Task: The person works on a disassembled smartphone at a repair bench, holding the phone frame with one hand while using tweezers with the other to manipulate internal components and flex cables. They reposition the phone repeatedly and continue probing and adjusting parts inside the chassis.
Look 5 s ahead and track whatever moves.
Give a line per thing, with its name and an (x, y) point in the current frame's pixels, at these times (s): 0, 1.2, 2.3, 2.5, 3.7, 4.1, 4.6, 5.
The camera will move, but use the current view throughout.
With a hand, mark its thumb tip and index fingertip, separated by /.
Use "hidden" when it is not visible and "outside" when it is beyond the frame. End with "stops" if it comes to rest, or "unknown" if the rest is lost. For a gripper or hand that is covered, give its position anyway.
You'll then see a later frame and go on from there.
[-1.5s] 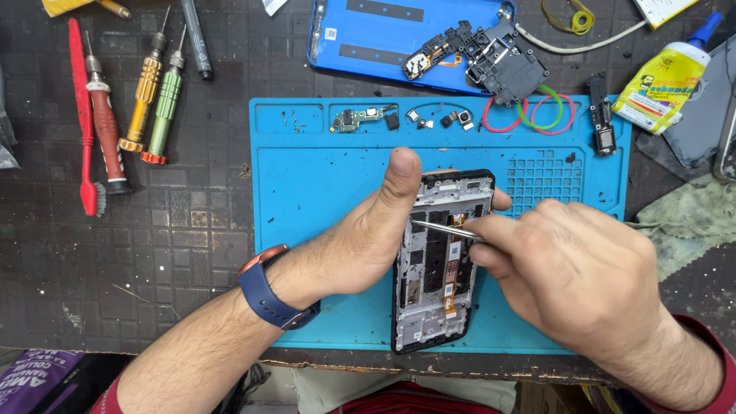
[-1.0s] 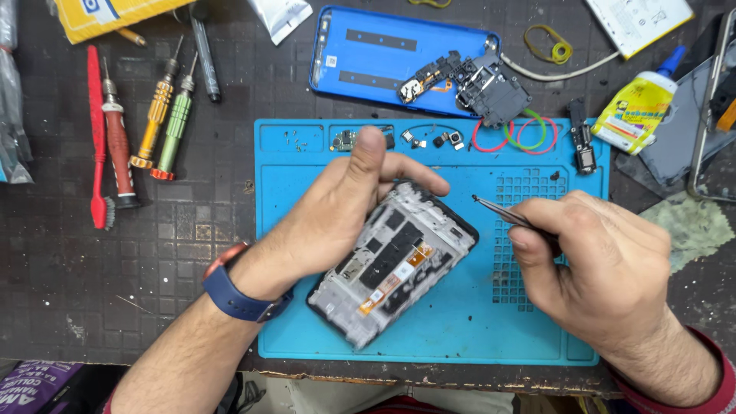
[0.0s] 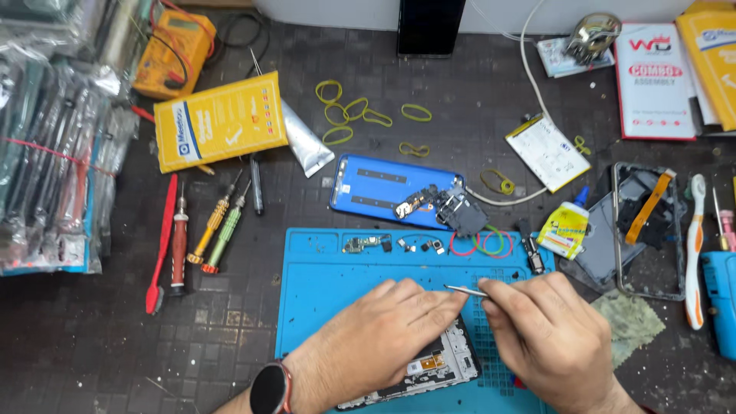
smartphone chassis with orange flex cable: (408, 368) (402, 337) (390, 335) stops
metal tweezers: (504, 298) (496, 290) (481, 311) (558, 267) (550, 267) (529, 272) (523, 273) (532, 267)
left hand: (404, 347)/(459, 296) (437, 373)/(439, 308) (413, 326)/(399, 332) (356, 277)/(353, 287) (377, 238)/(351, 266) (382, 251)/(344, 282) (370, 237)/(334, 274) (419, 311)/(392, 265)
right hand: (485, 298)/(488, 277) (483, 296)/(483, 272) (480, 310)/(475, 297) (555, 265)/(562, 266) (536, 261)/(544, 255) (521, 270)/(524, 258) (509, 273)/(512, 260) (518, 267)/(518, 252)

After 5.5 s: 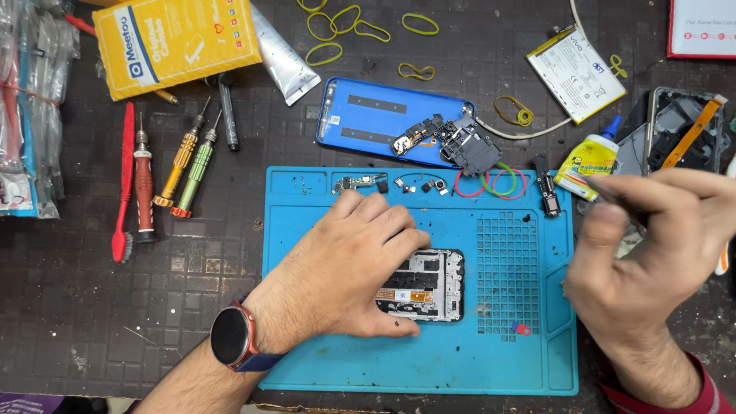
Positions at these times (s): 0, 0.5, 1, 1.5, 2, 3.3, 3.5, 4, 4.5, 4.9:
smartphone chassis with orange flex cable: (389, 284) (392, 285) (389, 280) (390, 278) (391, 281) (406, 298) (407, 297) (403, 296) (410, 287) (406, 290)
metal tweezers: (623, 205) (606, 197) (567, 195) (583, 160) (525, 207) (519, 248) (526, 236) (517, 234) (515, 223) (533, 221)
left hand: (410, 334)/(415, 244) (413, 323)/(419, 245) (412, 324)/(419, 239) (402, 333)/(403, 239) (396, 260)/(395, 242) (415, 277)/(414, 262) (422, 282)/(418, 263) (425, 271)/(423, 260) (425, 262)/(421, 250) (416, 228)/(408, 221)
right hand: (606, 204)/(608, 199) (627, 176)/(609, 176) (600, 180)/(600, 202) (576, 185)/(563, 161) (503, 228)/(518, 200) (483, 257)/(508, 247) (491, 241)/(514, 231) (487, 237)/(506, 229) (487, 228)/(503, 220) (502, 224)/(521, 215)

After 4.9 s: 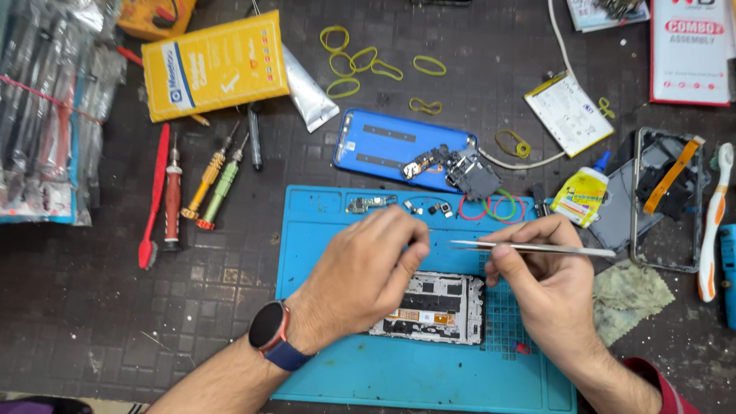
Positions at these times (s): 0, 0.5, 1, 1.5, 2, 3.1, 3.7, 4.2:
metal tweezers: (532, 248) (541, 252) (543, 253) (542, 257) (539, 259) (509, 284) (509, 280) (538, 312)
left hand: (422, 251)/(415, 244) (398, 213)/(380, 217) (398, 218)/(396, 205) (385, 219)/(381, 203) (408, 283)/(383, 271) (392, 285)/(399, 270) (393, 282)/(399, 268) (375, 282)/(380, 269)
right hand: (503, 250)/(521, 243) (508, 254)/(526, 242) (508, 256)/(527, 246) (504, 261)/(524, 247) (502, 264)/(521, 250) (478, 292)/(498, 273) (478, 289)/(500, 270) (504, 286)/(505, 276)

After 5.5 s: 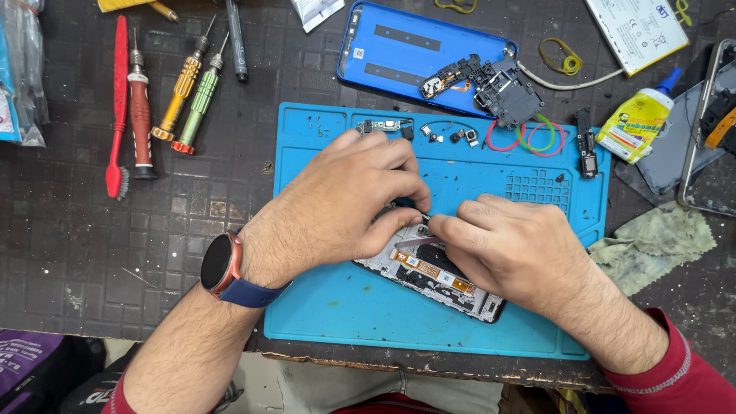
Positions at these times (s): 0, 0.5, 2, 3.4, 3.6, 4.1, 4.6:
smartphone chassis with orange flex cable: (428, 265) (434, 264) (433, 263) (432, 262) (430, 262) (432, 260) (433, 249)
metal tweezers: (449, 241) (452, 246) (458, 249) (508, 225) (517, 228) (500, 221) (485, 221)
left hand: (411, 221)/(414, 210) (408, 226)/(414, 212) (412, 225)/(412, 209) (412, 225)/(404, 211) (412, 227)/(404, 209) (422, 221)/(418, 208) (432, 208)/(434, 191)
right hand: (447, 247)/(439, 227) (455, 259)/(450, 231) (460, 249)/(454, 229) (481, 212)/(494, 201) (493, 212)/(500, 208) (475, 209)/(490, 204) (468, 224)/(470, 213)

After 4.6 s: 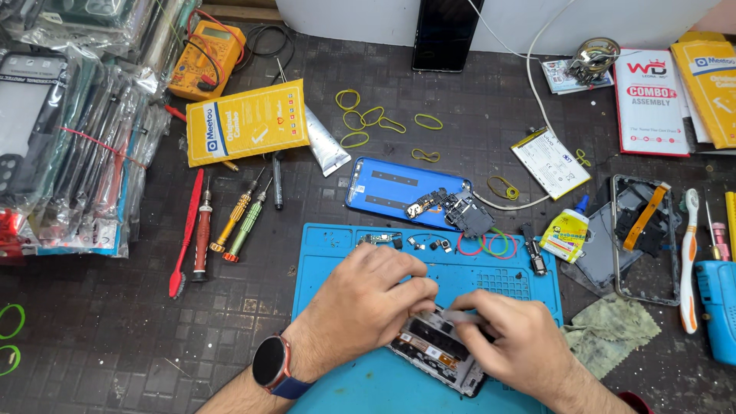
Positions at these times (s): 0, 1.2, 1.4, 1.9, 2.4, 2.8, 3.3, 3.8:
smartphone chassis with orange flex cable: (430, 345) (432, 324) (422, 314) (405, 307) (407, 311) (408, 311) (414, 308) (414, 310)
metal tweezers: (477, 319) (502, 311) (507, 323) (555, 296) (536, 288) (556, 290) (547, 324) (535, 330)
left hand: (426, 308)/(426, 292) (432, 328)/(427, 289) (427, 308)/(416, 280) (414, 276)/(410, 255) (435, 321)/(410, 248) (434, 324)/(408, 249) (438, 361)/(413, 240) (436, 321)/(413, 254)
right hand: (463, 321)/(463, 311) (433, 385)/(492, 300) (474, 359)/(488, 312) (522, 299)/(515, 292) (510, 302)/(507, 291) (508, 302)/(518, 283) (500, 323)/(521, 300) (490, 325)/(511, 307)

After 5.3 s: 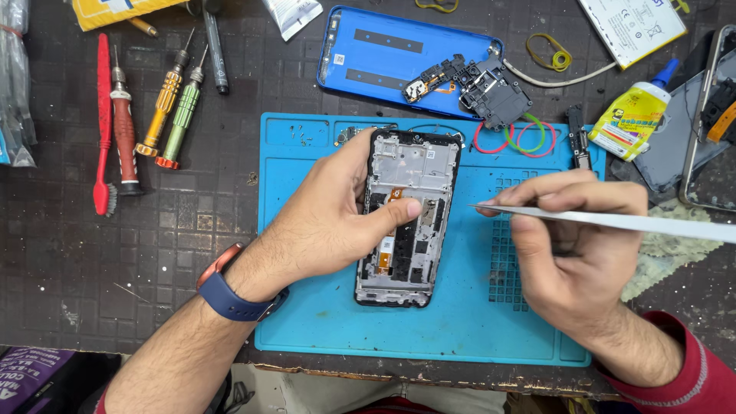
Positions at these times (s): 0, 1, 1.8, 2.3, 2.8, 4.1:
smartphone chassis with orange flex cable: (406, 219) (404, 232) (403, 231) (401, 235) (405, 226) (404, 230)
metal tweezers: (598, 219) (548, 204) (548, 209) (544, 210) (576, 195) (546, 190)
left hand: (422, 206)/(418, 146) (420, 208)/(411, 134) (419, 209)/(408, 141) (418, 210)/(401, 152) (432, 186)/(405, 128) (418, 209)/(391, 172)
right hand: (517, 216)/(553, 198) (487, 229)/(496, 211) (487, 231)/(487, 223) (487, 232)/(483, 228) (509, 215)/(510, 202) (493, 220)/(501, 204)

